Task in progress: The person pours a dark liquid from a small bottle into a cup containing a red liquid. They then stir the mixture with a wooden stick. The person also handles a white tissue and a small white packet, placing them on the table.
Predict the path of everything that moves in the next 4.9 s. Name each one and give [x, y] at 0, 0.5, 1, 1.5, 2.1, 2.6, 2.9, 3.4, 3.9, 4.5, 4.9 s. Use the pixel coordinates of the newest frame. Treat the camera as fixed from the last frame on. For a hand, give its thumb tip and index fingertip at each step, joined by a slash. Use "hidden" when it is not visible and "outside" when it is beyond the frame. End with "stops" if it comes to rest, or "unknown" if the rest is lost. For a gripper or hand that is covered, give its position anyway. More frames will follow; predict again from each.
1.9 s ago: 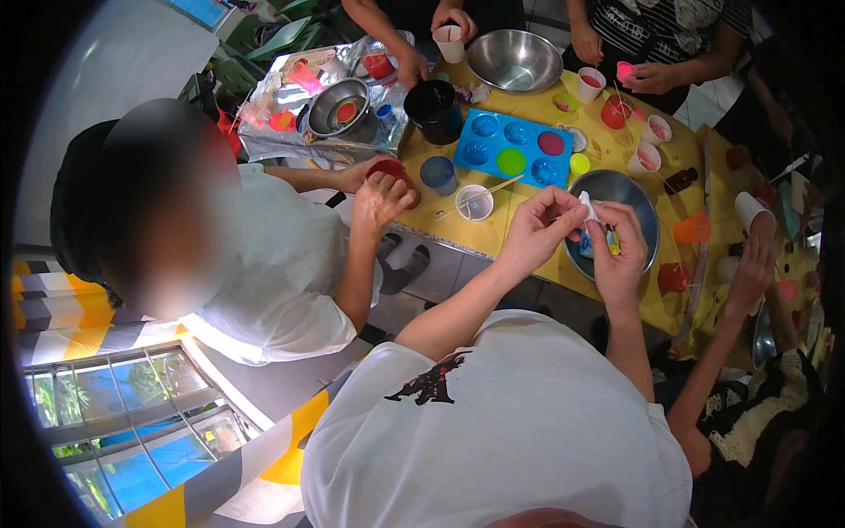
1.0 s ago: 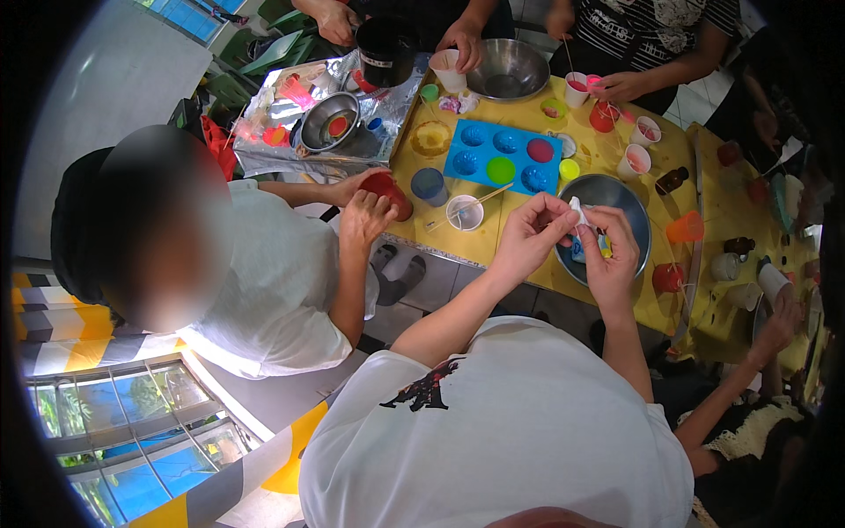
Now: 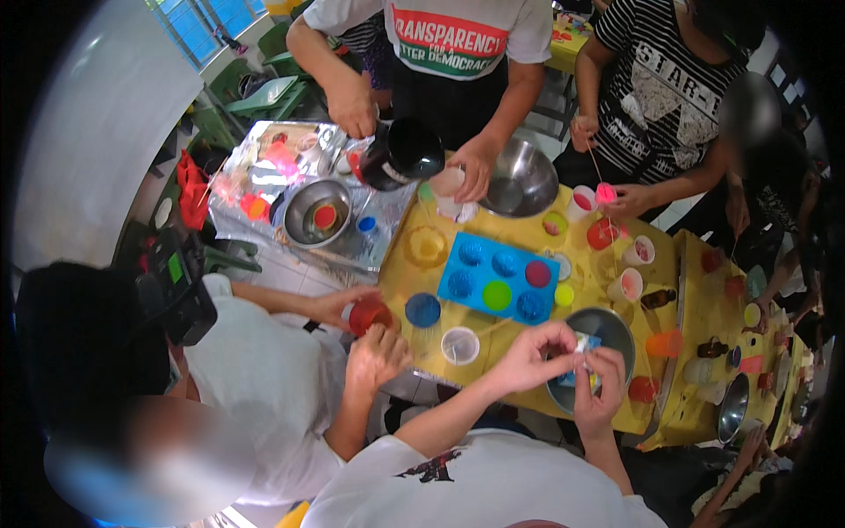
crumpled white tissue: [581, 345] [575, 328] [572, 318] [578, 333] [585, 371] [559, 394] [573, 413] [538, 402] [445, 397] [429, 408] [447, 405]
translucent blue plastic cup: [422, 312] [422, 312] [422, 312] [422, 312] [422, 312] [422, 312] [422, 312] [422, 312] [422, 312] [421, 304] [472, 286]
left hand: [576, 362]/[573, 356] [569, 345]/[564, 337] [568, 334]/[561, 328] [576, 352]/[569, 344] [580, 377]/[579, 371] [555, 387]/[549, 385] [568, 408]/[563, 398] [534, 396]/[528, 388] [434, 394]/[427, 392] [425, 407]/[436, 396] [441, 405]/[454, 395]
right hand: [580, 367]/[586, 357] [570, 349]/[575, 335] [568, 340]/[575, 324] [575, 359]/[582, 346] [572, 401]/[590, 384] [618, 426]/[623, 420] [623, 419]/[625, 414] [611, 405]/[611, 400] [498, 339]/[493, 316] [425, 323]/[410, 286] [473, 303]/[467, 255]

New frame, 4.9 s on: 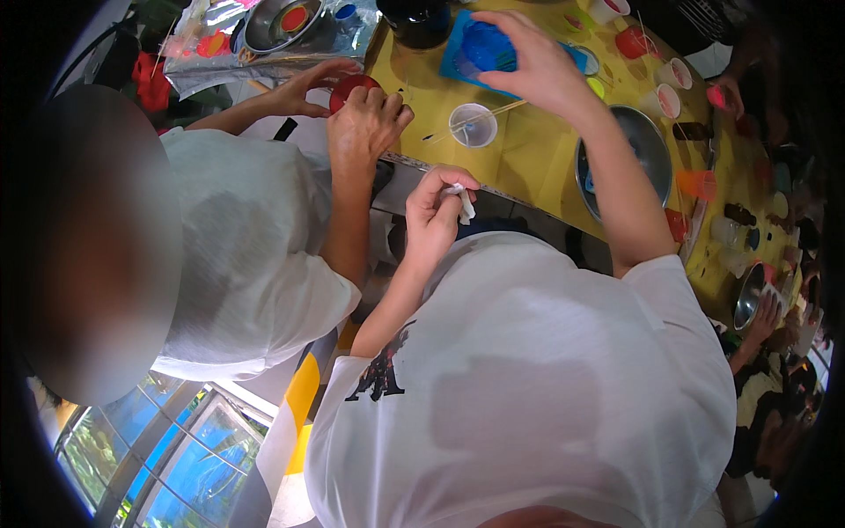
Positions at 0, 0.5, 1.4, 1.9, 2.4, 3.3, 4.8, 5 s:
crumpled white tissue: [462, 202] [482, 209] [438, 180] hidden hidden hidden hidden hidden
translucent blue plastic cup: [487, 46] [533, 137] [531, 145] stops
left hand: [454, 203]/[471, 187] [474, 212]/[494, 195] [452, 184]/[455, 169] unknown
right hand: [488, 72]/[477, 16] [529, 160]/[528, 111] [534, 143]/[546, 100] unknown

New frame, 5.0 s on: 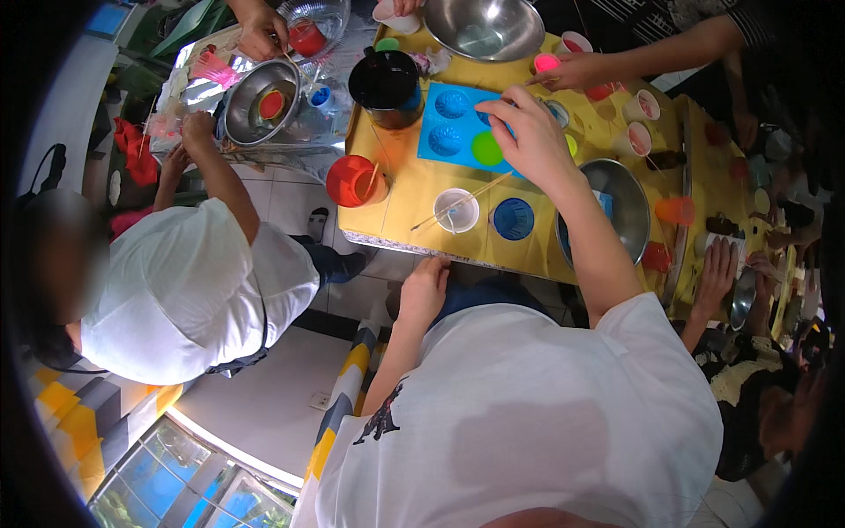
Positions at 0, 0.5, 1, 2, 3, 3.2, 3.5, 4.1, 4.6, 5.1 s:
crumpled white tissue: hidden [436, 244] [446, 239] [475, 224] [513, 220] [504, 223] [488, 236] [478, 245] [520, 256] [667, 208]
left hand: [444, 271]/[446, 259] [461, 236]/[426, 209] [470, 222]/[447, 200] [494, 212]/[493, 200] [531, 209]/[538, 199] [522, 213]/[526, 202] [513, 225]/[510, 213] [497, 231]/[495, 221] [541, 238]/[541, 227] [677, 214]/[687, 197]
right hand: [494, 120]/[482, 108] [546, 179]/[539, 168] [510, 237]/[515, 192] [497, 240]/[505, 194] [543, 285]/[543, 277] [538, 285]/[538, 279] [538, 277]/[537, 272] [642, 244]/[644, 235] [793, 315]/[801, 305] [738, 441]/[745, 440]

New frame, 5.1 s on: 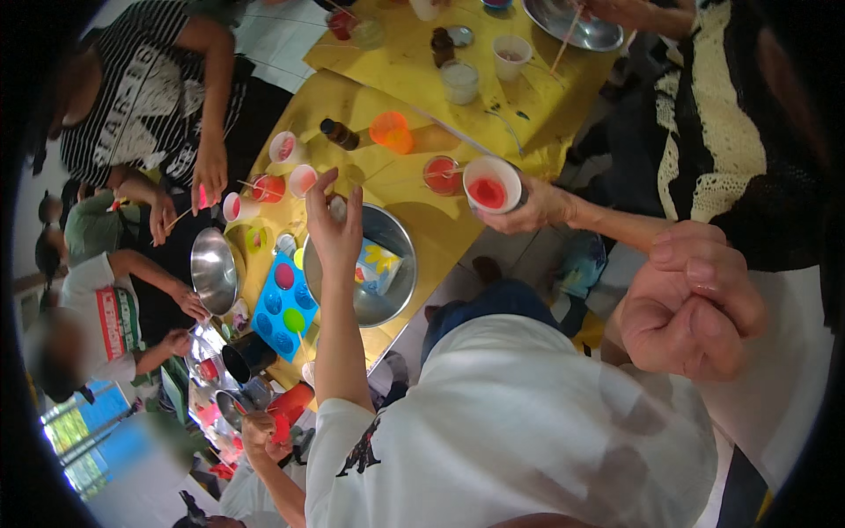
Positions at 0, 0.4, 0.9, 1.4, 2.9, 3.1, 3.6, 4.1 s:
crumpled white tissue: [338, 209] [393, 187] [410, 184] [394, 198] hidden hidden hidden hidden
left hand: [355, 186]/[336, 169] [409, 176]/[403, 156] [432, 175]/[423, 152] [410, 187]/[407, 170] [423, 215]/[423, 192] [427, 212]/[428, 186] [443, 229]/[439, 211] [490, 422]/[493, 399]
right hand: [677, 325]/[698, 307] [647, 244]/[663, 242] [641, 231]/[656, 227] [645, 226]/[656, 217] [692, 205]/[686, 194] [691, 216]/[691, 199] [699, 228]/[697, 209] [693, 231]/[692, 219]

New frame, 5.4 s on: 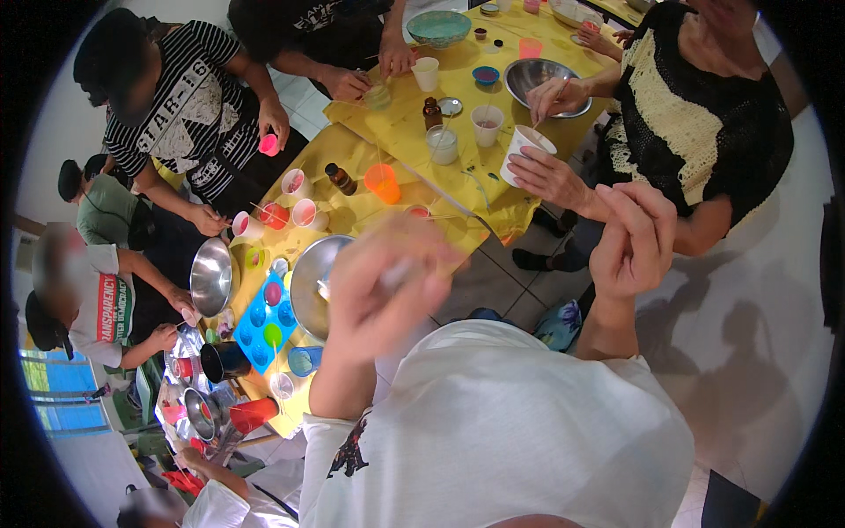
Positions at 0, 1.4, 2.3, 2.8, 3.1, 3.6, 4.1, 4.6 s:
white paper cup of red liquid: [529, 154] [481, 180] [420, 208] [392, 308] [368, 330] [319, 378] [288, 449] [264, 413]
left hand: [450, 289]/[450, 254] [492, 217]/[447, 174] [457, 236]/[402, 189] [439, 314]/[352, 283] [412, 324]/[333, 305] [362, 364]/[299, 362] [324, 427]/[282, 437] [310, 402]/[260, 399]
right hand: [615, 203]/[608, 186] [619, 202]/[612, 182] [495, 218]/[482, 166] [416, 310]/[389, 258] [400, 326]/[360, 283] [374, 323]/[313, 304] [294, 350]/[284, 351] [313, 317]/[307, 312]

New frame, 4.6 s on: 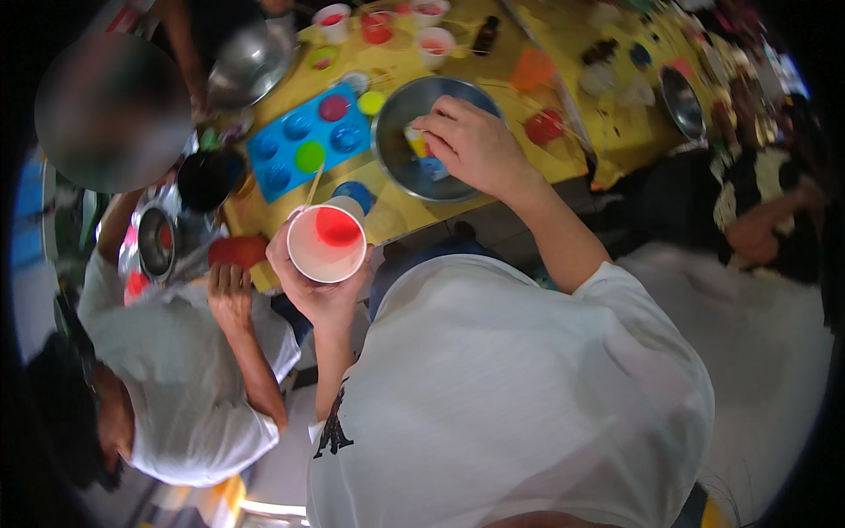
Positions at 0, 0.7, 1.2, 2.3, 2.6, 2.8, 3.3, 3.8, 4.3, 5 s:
white paper cup of red liquid: [327, 242] [535, 149] [585, 134] [559, 134] [563, 144] [567, 150] [570, 155] [582, 157] [588, 152] [581, 150]
wooden stick with red tip: hidden hidden hidden hidden [694, 125] [760, 139] [769, 155] [748, 136] [775, 165] [768, 163]
left hand: [371, 248]/[296, 222] [555, 187]/[518, 105] [599, 174]/[575, 94] [577, 168]/[548, 100] [567, 175]/[563, 113] [563, 182]/[567, 119] [558, 191]/[571, 124] [570, 191]/[587, 127] [580, 187]/[593, 123] [580, 181]/[580, 120]
right hand: [431, 142]/[424, 133] [677, 156]/[676, 150] [724, 147]/[726, 142] [640, 109]/[634, 108] [654, 126]/[643, 115] [690, 136]/[673, 115] [684, 153]/[678, 137] [651, 132]/[646, 120] [667, 140]/[663, 134] [655, 134]/[653, 129]

